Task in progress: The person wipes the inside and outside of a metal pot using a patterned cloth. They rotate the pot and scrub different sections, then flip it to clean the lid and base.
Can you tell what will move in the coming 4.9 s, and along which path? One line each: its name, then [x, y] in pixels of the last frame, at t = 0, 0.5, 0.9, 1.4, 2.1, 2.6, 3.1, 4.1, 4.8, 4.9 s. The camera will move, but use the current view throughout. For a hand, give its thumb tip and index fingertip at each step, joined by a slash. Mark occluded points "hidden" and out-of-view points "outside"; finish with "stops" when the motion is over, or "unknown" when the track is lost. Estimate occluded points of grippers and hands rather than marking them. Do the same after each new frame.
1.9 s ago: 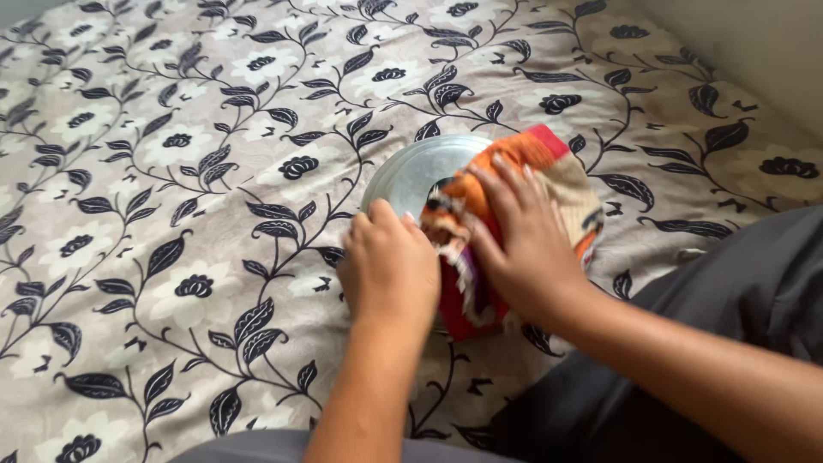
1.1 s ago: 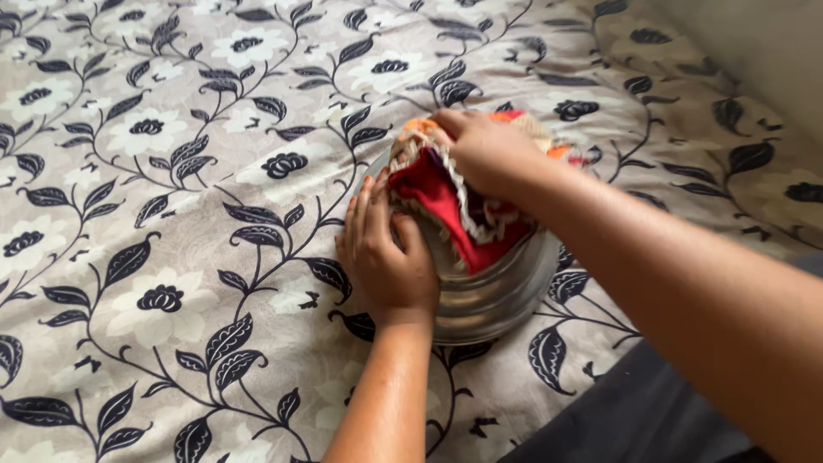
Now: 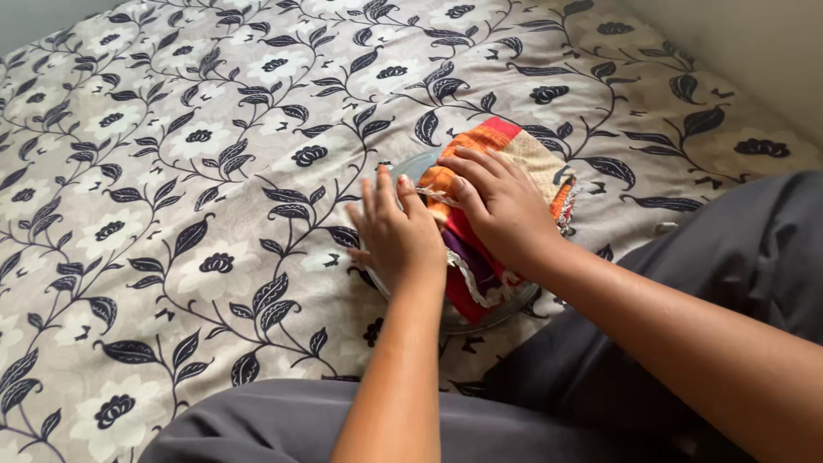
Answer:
red, orange and beige patterned cloth: [495, 212] [482, 198] [463, 183] [507, 220] [488, 193] [499, 209] [480, 168] [464, 167] [502, 212] [505, 211]
ridged metal pot lid with black knob: [453, 242] [450, 236] [450, 235] [451, 235] [453, 221] [454, 216] [460, 218] [463, 219] [466, 214] [467, 213]
left hand: [403, 185]/[378, 175] [402, 180]/[393, 173] [403, 177]/[393, 176] [405, 181]/[398, 173] [407, 167]/[401, 159] [414, 166]/[410, 152] [421, 164]/[410, 152] stops
right hand: [460, 188]/[448, 165] [448, 152]/[445, 142] [436, 139]/[439, 139] [487, 211]/[492, 159] [472, 156]/[469, 128] [506, 203]/[498, 143] [473, 130]/[472, 110] [485, 142]/[478, 117] [519, 210]/[534, 177] [518, 208]/[532, 176]

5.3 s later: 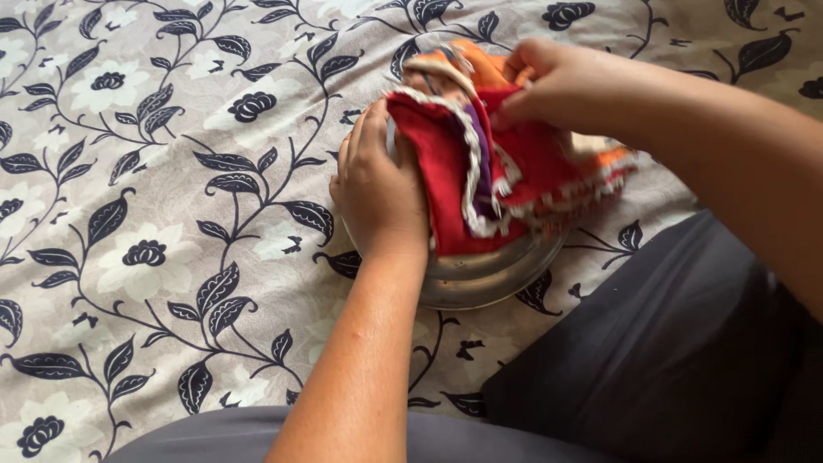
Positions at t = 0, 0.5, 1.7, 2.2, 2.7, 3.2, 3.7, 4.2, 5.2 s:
red, orange and beige patterned cloth: [495, 148] [463, 125] [482, 162] [448, 123] [432, 114] [495, 184] [483, 172] [456, 124] [445, 87]
ridged metal pot lid with black knob: [453, 193] [459, 191] [436, 214] [444, 205] [443, 203] [441, 206] [436, 204] [427, 180] [424, 158]
left hand: [407, 122]/[381, 99] [404, 122]/[383, 107] [377, 149]/[342, 138] [376, 143]/[352, 144] [373, 141]/[344, 141] [379, 150]/[344, 140] [364, 147]/[338, 137] [366, 118]/[334, 112] [353, 101]/[337, 91]
right hand: [498, 123]/[506, 87] [464, 93]/[462, 52] [484, 152]/[488, 95] [427, 90]/[430, 64] [411, 79]/[418, 65] [492, 188]/[496, 132] [466, 147]/[474, 76] [444, 84]/[446, 37] [425, 39]/[439, 24]

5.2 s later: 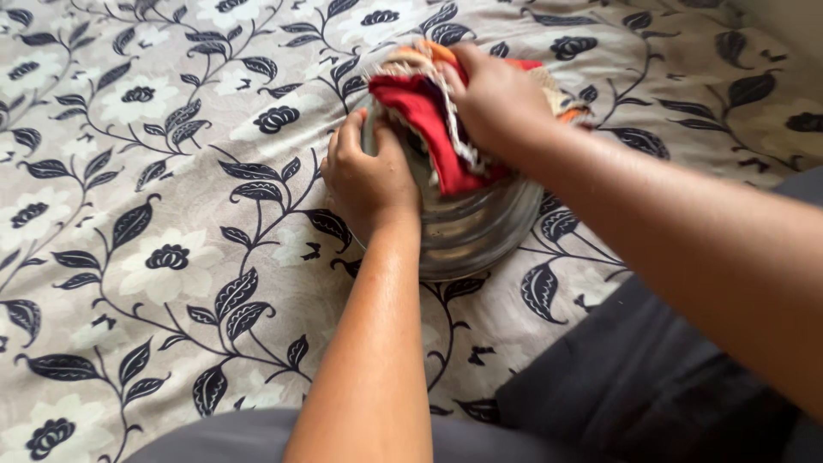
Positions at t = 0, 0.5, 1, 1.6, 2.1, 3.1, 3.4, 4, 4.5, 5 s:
red, orange and beige patterned cloth: [460, 113] [507, 195] [488, 172] [436, 109] [452, 119] [495, 157] [484, 131] [429, 105] [450, 106] [511, 142]
ridged metal pot lid with black knob: [440, 177] [436, 204] [435, 197] [427, 190] [428, 190] [428, 189] [425, 189] [426, 189] [427, 191] [427, 195]
left hand: [378, 123]/[362, 114] [374, 161]/[349, 149] [371, 159]/[343, 147] stops
right hand: [444, 70]/[457, 57] [472, 192]/[499, 126] [462, 154]/[475, 85] [421, 77]/[427, 73] [430, 73]/[434, 68] [467, 160]/[449, 115] [454, 118]/[423, 79] [381, 78]/[378, 70] [404, 81]/[405, 69] [484, 148]/[480, 102]

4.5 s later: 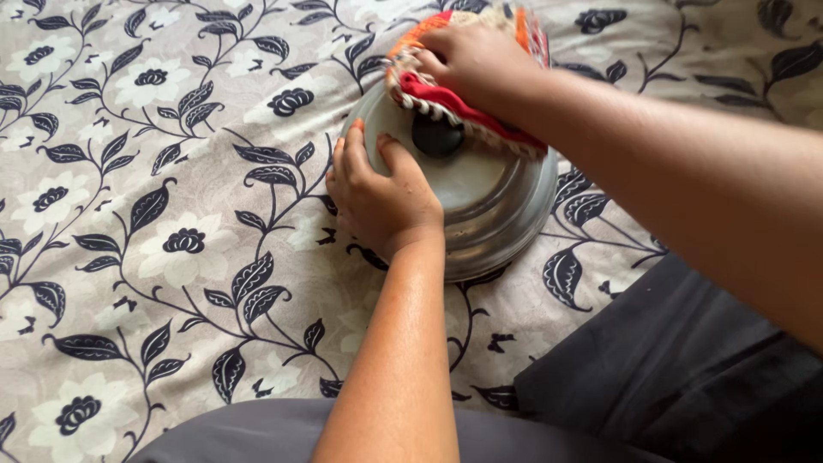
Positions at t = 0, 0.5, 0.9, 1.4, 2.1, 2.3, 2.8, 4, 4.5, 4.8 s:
red, orange and beige patterned cloth: [469, 84] [535, 120] [573, 142] [528, 110] [449, 75] [455, 76] [530, 106] [482, 80] [461, 73] [483, 79]
right hand: [422, 58]/[422, 45] [507, 126]/[503, 78] [534, 185]/[529, 133] [487, 112]/[479, 54] [387, 57]/[412, 58] [386, 52]/[410, 52] [486, 101]/[499, 54] [415, 45]/[424, 49] [399, 51]/[417, 57] [423, 41]/[433, 47]

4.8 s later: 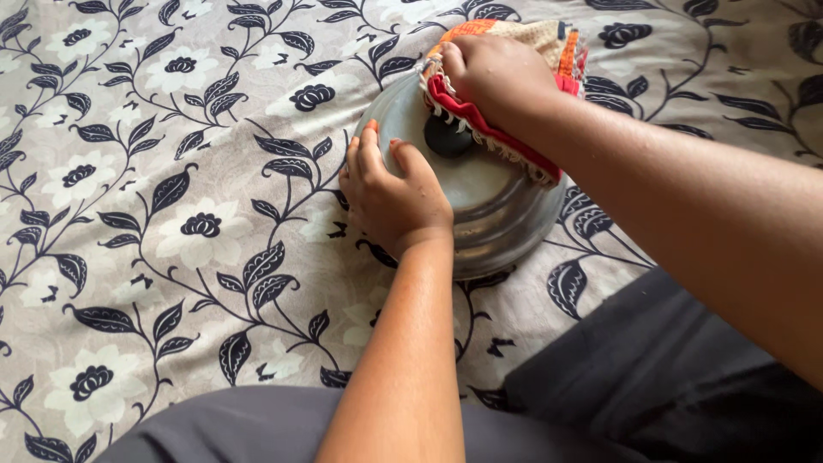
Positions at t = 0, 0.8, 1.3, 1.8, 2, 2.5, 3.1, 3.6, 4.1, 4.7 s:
red, orange and beige patterned cloth: [504, 90] [593, 143] [555, 144] [522, 100] [503, 85] [507, 85] [568, 141] [572, 125] [523, 91] [500, 59]
ridged metal pot lid with black knob: [458, 171] [464, 183] [461, 197] [460, 184] [461, 184] [458, 183] [456, 189] [464, 190] [455, 181] [454, 171]
left hand: [396, 143]/[371, 124] [414, 172]/[373, 159] [408, 149]/[393, 126] [404, 146]/[388, 119] [405, 147]/[389, 119] [404, 145]/[388, 117] [406, 147]/[389, 122] [430, 161]/[412, 152] [397, 151]/[371, 124] [398, 151]/[372, 120]
right hand: [448, 49]/[457, 56] [554, 108]/[540, 83] [495, 128]/[500, 87] [455, 64]/[463, 67] [439, 82]/[442, 76] [445, 60]/[451, 70] [511, 149]/[517, 106] [511, 116]/[516, 80] [452, 70]/[455, 64] [419, 64]/[439, 76]

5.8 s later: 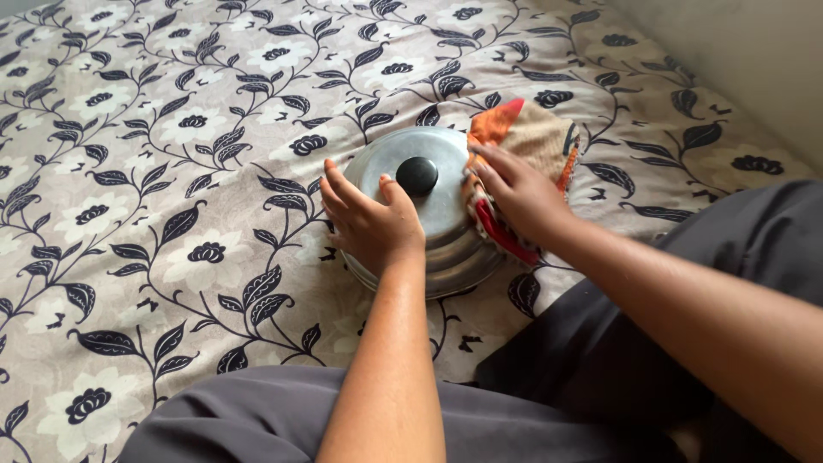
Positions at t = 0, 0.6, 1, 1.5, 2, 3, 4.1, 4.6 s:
red, orange and beige patterned cloth: [521, 167] [502, 155] [470, 161] [458, 129] [438, 115] [519, 172] [459, 117] [471, 126]
left hand: [382, 176]/[323, 162] [417, 205]/[369, 223] [379, 188]/[345, 183] [371, 194]/[357, 178] [371, 195]/[356, 177] [371, 191]/[352, 177] [376, 194]/[351, 178] [378, 192]/[353, 176]
right hand: [475, 167]/[470, 143] [506, 134]/[506, 98] [434, 168]/[428, 129] [419, 118]/[425, 110] [407, 119]/[414, 113] [486, 198]/[499, 153] [399, 109]/[413, 107] [417, 116]/[431, 102]

